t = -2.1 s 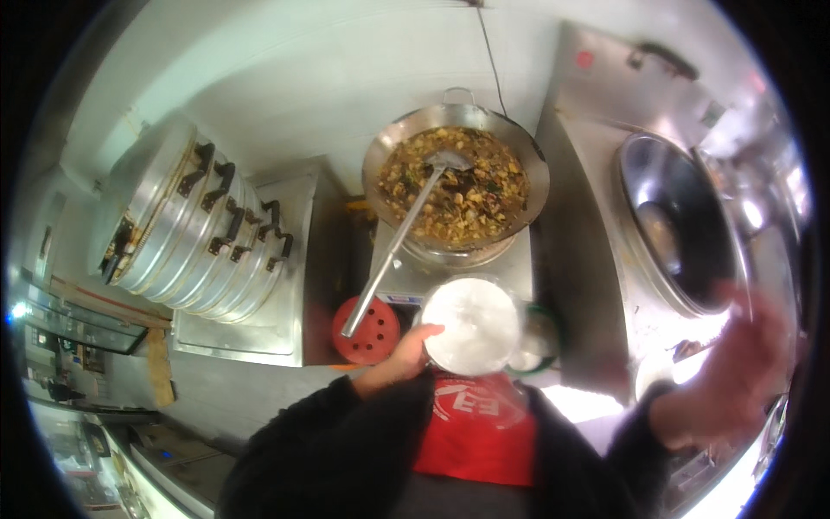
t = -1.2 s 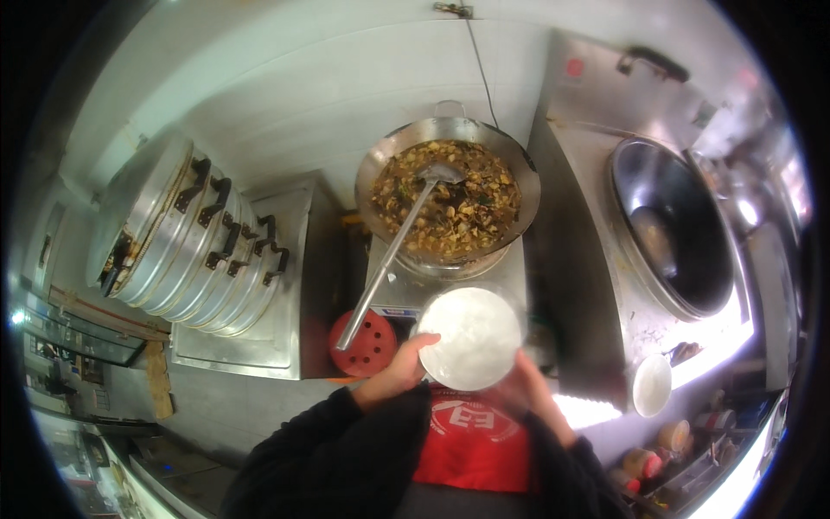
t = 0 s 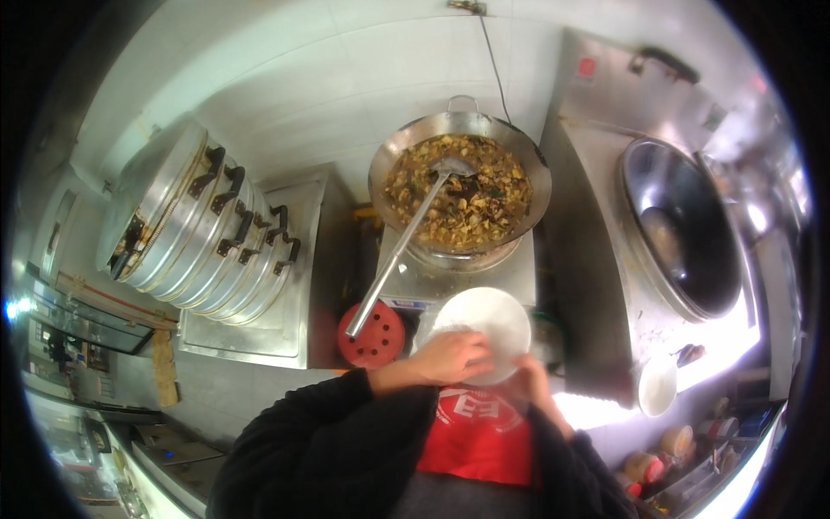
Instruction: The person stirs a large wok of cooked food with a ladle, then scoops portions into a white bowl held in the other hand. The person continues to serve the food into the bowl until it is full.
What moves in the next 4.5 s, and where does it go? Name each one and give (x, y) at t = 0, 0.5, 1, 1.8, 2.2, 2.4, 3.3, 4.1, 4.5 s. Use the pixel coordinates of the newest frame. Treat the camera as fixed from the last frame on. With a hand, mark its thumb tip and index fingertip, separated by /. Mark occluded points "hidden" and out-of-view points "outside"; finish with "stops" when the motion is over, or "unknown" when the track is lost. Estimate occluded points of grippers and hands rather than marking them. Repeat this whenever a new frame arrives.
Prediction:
white bowl: (484, 331) (497, 321) (486, 329) (507, 340) (500, 342) (499, 343) (504, 342) stops
long-handled metal ladle: (412, 228) (412, 228) (412, 228) (421, 213) (419, 220) (419, 220) (412, 230) stops
left hand: (487, 369)/(487, 355) (453, 322)/(452, 297) (448, 337)/(460, 320) (392, 286)/(380, 253) (392, 302)/(381, 265) (385, 294)/(381, 260) (394, 273)/(404, 276) (398, 271)/(403, 274) (405, 267)/(409, 270)
right hand: (515, 358)/(504, 339) (521, 357)/(509, 342) (536, 349)/(513, 334) (540, 367)/(520, 351) (531, 368)/(514, 357) (530, 370)/(513, 359) (535, 367)/(518, 356) stops

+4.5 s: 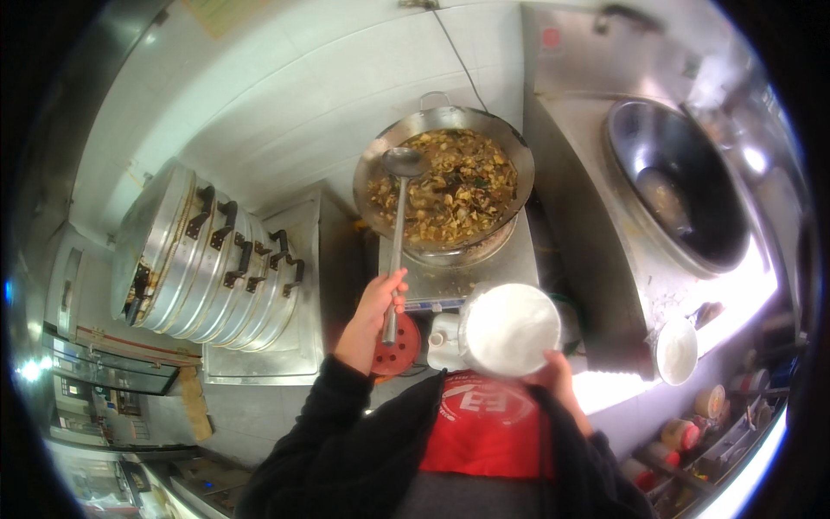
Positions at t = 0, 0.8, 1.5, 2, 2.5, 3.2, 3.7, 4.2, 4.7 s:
white bowl: (512, 330) (512, 335) (510, 336) (511, 330) (505, 330) (522, 335) (531, 333) (537, 327) (511, 321)
long-handled metal ladle: (398, 232) (390, 242) (369, 249) (390, 255) (384, 254) (388, 217) (378, 202) (438, 199) (365, 240)
left hand: (399, 271)/(405, 274) (383, 286)/(395, 285) (371, 311)/(370, 306) (382, 309)/(390, 304) (382, 311)/(385, 305) (380, 260)/(370, 236) (373, 253)/(368, 232) (400, 249)/(405, 219) (306, 311)/(313, 268)
right hand: (547, 353)/(527, 337) (549, 356)/(526, 342) (545, 356)/(525, 345) (545, 353)/(526, 339) (540, 353)/(521, 338) (553, 362)/(534, 345) (560, 362)/(543, 344) (564, 358)/(546, 341) (544, 343)/(527, 332)

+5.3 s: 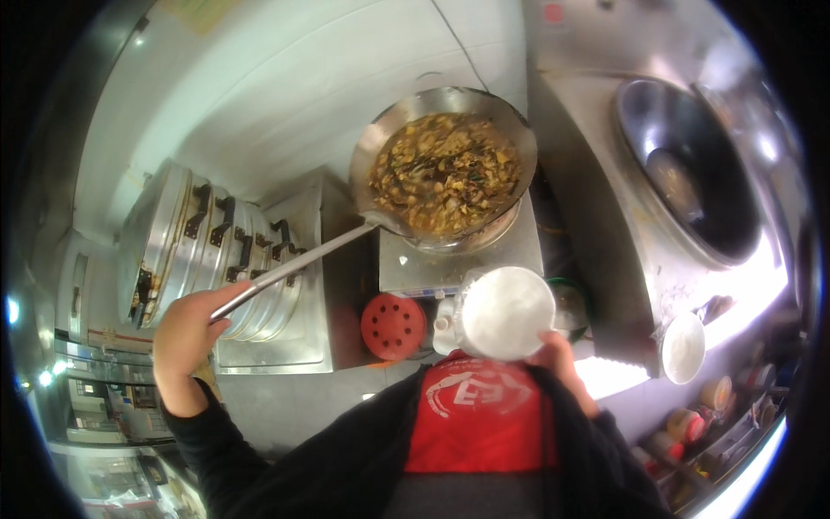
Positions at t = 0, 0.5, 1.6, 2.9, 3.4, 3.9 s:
white bowl: (508, 313) (524, 313) (512, 312) (509, 300) (494, 298) (499, 288)
long-handled metal ladle: (306, 258) (376, 232) (324, 228) (384, 197) (340, 222) (372, 239)
left hand: (225, 325)/(242, 283) (349, 265)/(353, 238) (267, 289)/(267, 256) (361, 229)/(363, 204) (296, 263)/(299, 233) (290, 316)/(298, 290)
right hand: (542, 336)/(524, 322) (554, 338)/(535, 322) (546, 336)/(527, 325) (544, 321)/(528, 311) (531, 314)/(517, 308) (535, 306)/(517, 301)

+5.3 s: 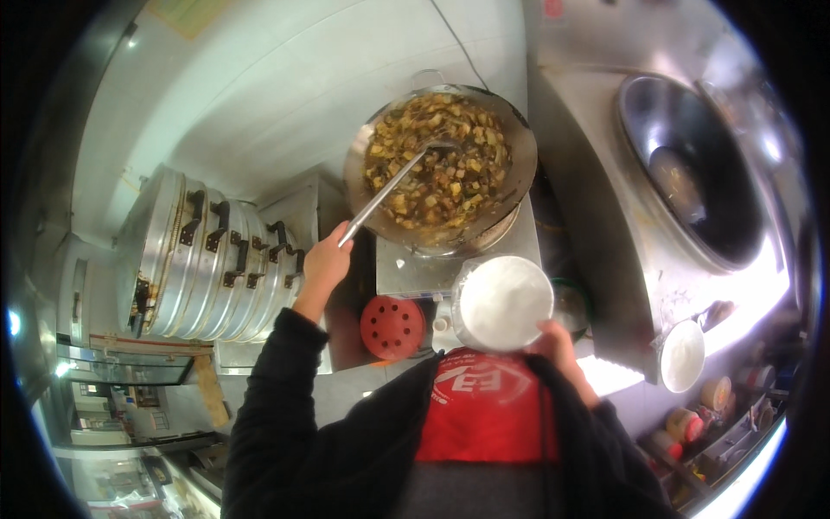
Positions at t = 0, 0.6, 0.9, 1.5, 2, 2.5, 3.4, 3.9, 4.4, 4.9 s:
white bowl: (506, 302) (503, 307) (506, 309) (522, 319) (513, 317) (507, 325) (511, 335) stops
long-handled metal ladle: (372, 206) (372, 246) (345, 207) (411, 180) (362, 222) (368, 207) (389, 239) stops
left hand: (349, 242)/(346, 222) (328, 307)/(323, 283) (325, 263)/(322, 245) (393, 217)/(390, 201) (329, 271)/(325, 248) (354, 272)/(343, 251) (384, 301)/(372, 268) (387, 301)/(369, 272) stops
right hand: (541, 322)/(522, 317) (539, 327)/(521, 321) (540, 330)/(523, 322) (555, 344)/(538, 325) (548, 342)/(528, 325) (544, 348)/(526, 331) (544, 360)/(528, 341) stops

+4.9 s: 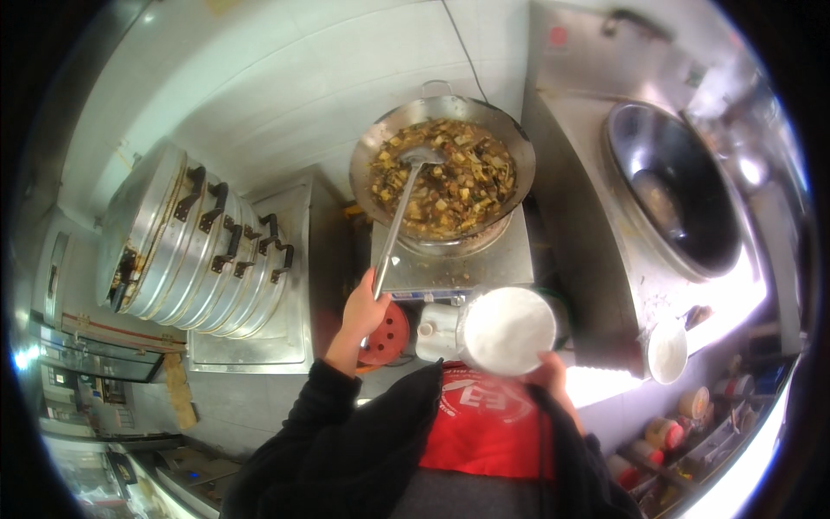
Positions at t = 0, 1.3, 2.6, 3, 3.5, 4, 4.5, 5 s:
white bowl: (508, 331) (509, 330) (510, 328) (510, 326) (509, 323) (496, 316) (508, 315) (515, 317)
long-handled metal ladle: (393, 230) (394, 230) (394, 225) (394, 223) (353, 220) (299, 234) (316, 230) (380, 192)
left hand: (390, 295)/(374, 267) (389, 294)/(374, 265) (386, 276)/(374, 250) (390, 277)/(374, 251) (313, 297)/(310, 263) (231, 291)/(239, 255) (264, 262)/(278, 235) (359, 221)/(363, 199)
right hand: (542, 353)/(521, 339) (542, 353)/(520, 338) (543, 350)/(520, 337) (543, 348)/(522, 335) (543, 342)/(524, 330) (532, 333)/(512, 325) (540, 335)/(522, 322) (545, 339)/(526, 326)

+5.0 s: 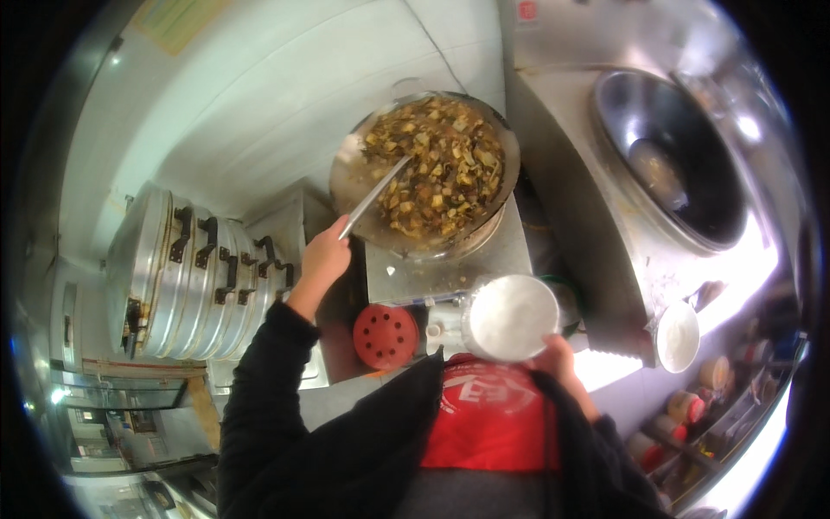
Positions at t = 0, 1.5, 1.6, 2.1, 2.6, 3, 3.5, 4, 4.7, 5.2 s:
white bowl: (514, 318) (522, 315) (529, 318) (533, 315) (508, 308) (515, 311) (514, 316) (502, 314) (519, 310) (507, 310)
long-handled metal ladle: (362, 208) (337, 234) (342, 251) (396, 265) (360, 252) (331, 224) (404, 219) (324, 271) (363, 230) (354, 227)
left hand: (344, 241)/(345, 217) (323, 269)/(330, 268) (329, 283)/(341, 290) (386, 273)/(397, 284) (358, 298)/(357, 297) (333, 269)/(327, 265) (383, 264)/(383, 254) (265, 349)/(262, 325) (349, 258)/(341, 242) (341, 255)/(335, 244)
right hand: (546, 339)/(527, 325) (555, 336)/(537, 322) (560, 341)/(542, 325) (564, 342)/(544, 328) (544, 328)/(522, 315) (550, 328)/(531, 316) (549, 338)/(529, 322) (537, 331)/(517, 323) (553, 330)/(534, 316) (545, 326)/(522, 317)

